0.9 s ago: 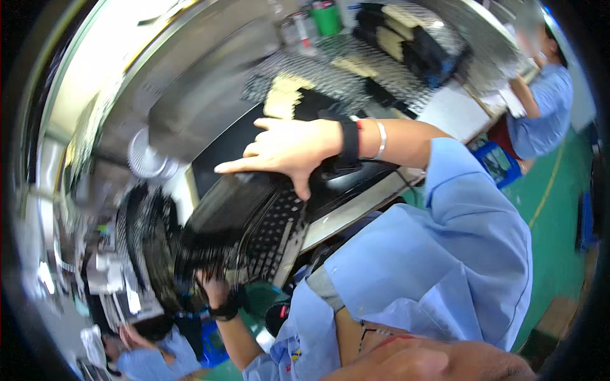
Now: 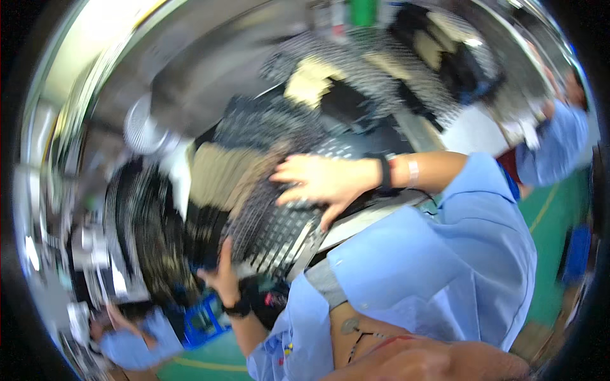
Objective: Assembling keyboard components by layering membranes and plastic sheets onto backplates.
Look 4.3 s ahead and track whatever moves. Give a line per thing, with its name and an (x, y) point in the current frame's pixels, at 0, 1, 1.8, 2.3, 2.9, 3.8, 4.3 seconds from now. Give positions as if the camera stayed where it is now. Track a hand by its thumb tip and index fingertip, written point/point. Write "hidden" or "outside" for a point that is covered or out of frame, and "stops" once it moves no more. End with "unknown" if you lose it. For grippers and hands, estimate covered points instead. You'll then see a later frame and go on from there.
stack of keyboard membranes: (253, 186) (218, 207) (232, 212) (245, 182) (249, 167) stops
black membrane ribbon cable: hidden hidden hidden hidden (243, 209) (247, 195) (235, 170)
left hand: (223, 251)/(220, 240) (262, 288)/(201, 242) (260, 246)/(198, 254) (257, 219)/(248, 207) (285, 262)/(284, 243) (229, 176)/(233, 184) (240, 182)/(243, 169)
right hand: (326, 223)/(284, 199) (261, 172)/(219, 137) (277, 176)/(226, 146) (265, 127)/(240, 126) (232, 131)/(202, 120) (240, 169)/(239, 168) (245, 174)/(224, 159)

